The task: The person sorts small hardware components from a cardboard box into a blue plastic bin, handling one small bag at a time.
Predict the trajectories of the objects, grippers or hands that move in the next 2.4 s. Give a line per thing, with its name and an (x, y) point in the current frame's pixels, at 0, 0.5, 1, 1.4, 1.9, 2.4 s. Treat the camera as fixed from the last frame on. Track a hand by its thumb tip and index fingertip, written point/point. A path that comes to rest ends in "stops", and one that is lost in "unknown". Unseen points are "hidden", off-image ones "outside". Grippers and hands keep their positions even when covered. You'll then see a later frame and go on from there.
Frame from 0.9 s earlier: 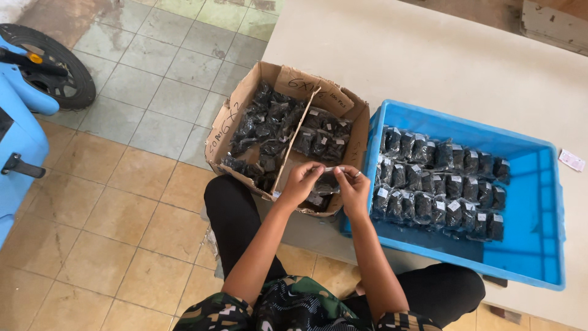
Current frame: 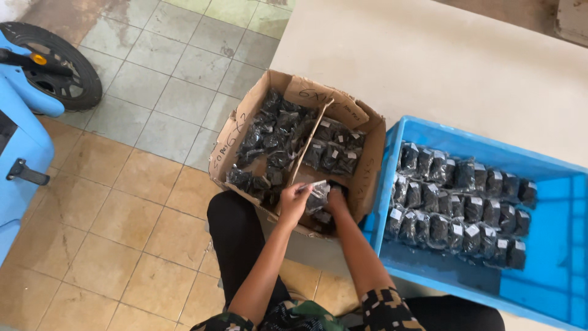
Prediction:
small clear bag of black parts: (317, 195) (310, 189) (327, 196) (330, 205) stops
small white stapler: hidden (332, 193) (349, 200) (341, 203) (337, 206) (336, 208)
left hand: (312, 187)/(309, 185) (307, 183)/(305, 181) (323, 187)/(322, 183) (329, 194)/(330, 190) stops
right hand: (320, 201)/(324, 198) (326, 202)/(333, 197) (336, 209)/(349, 198) (337, 213)/(342, 195) (336, 216)/(338, 200) (334, 216)/(338, 198)

